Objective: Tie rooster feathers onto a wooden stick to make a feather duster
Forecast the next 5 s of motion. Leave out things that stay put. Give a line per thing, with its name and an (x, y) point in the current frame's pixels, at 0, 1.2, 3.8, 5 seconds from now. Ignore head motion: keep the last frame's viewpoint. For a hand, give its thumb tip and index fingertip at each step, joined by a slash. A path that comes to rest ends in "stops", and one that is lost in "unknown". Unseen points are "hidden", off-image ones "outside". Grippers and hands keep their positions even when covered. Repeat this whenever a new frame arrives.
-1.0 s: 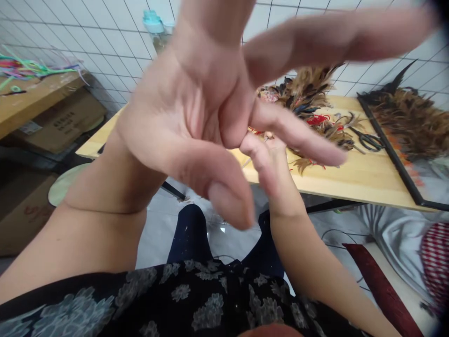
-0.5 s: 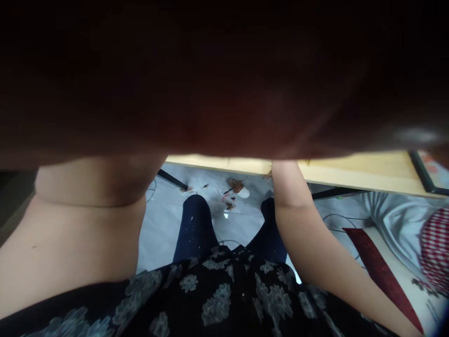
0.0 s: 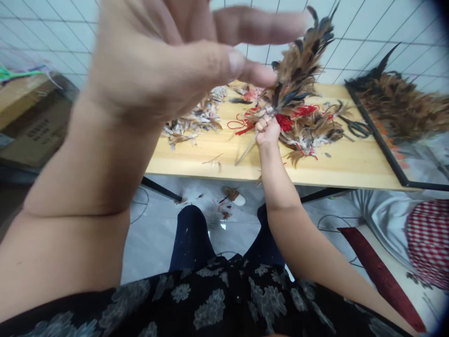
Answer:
feather duster on wooden stick: (295, 75) (236, 64) (277, 67) (264, 65)
left hand: (199, 52)/(245, 73) (233, 103)/(229, 103) (253, 226)/(250, 224) unknown
right hand: (264, 116)/(272, 118) (243, 116)/(247, 114) (258, 115)/(263, 118) (258, 107)/(265, 110)

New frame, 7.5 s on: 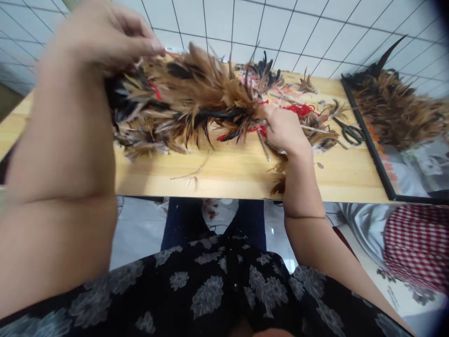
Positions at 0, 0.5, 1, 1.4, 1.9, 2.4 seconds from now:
feather duster on wooden stick: (202, 97) outside (364, 65) (277, 70) (210, 77) (219, 82)
piece of red string: hidden hidden (224, 150) (234, 177) (228, 173) (230, 174)
right hand: (265, 124)/(255, 116) (316, 80)/(336, 97) (306, 173)/(325, 187) (262, 144)/(272, 146) (241, 139)/(246, 137) (238, 136)/(242, 136)

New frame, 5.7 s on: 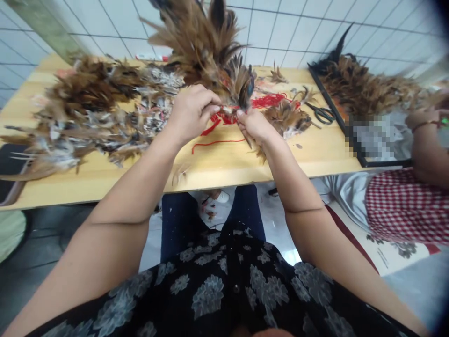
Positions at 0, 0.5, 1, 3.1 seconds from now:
feather duster on wooden stick: (205, 56) (191, 71) (190, 75) (193, 61)
left hand: (216, 110)/(218, 110) (213, 118)/(220, 120) (214, 121)/(218, 123) (218, 124)/(212, 133)
right hand: (223, 108)/(229, 115) (221, 116)/(226, 121) (217, 117)/(220, 123) (211, 108)/(220, 114)

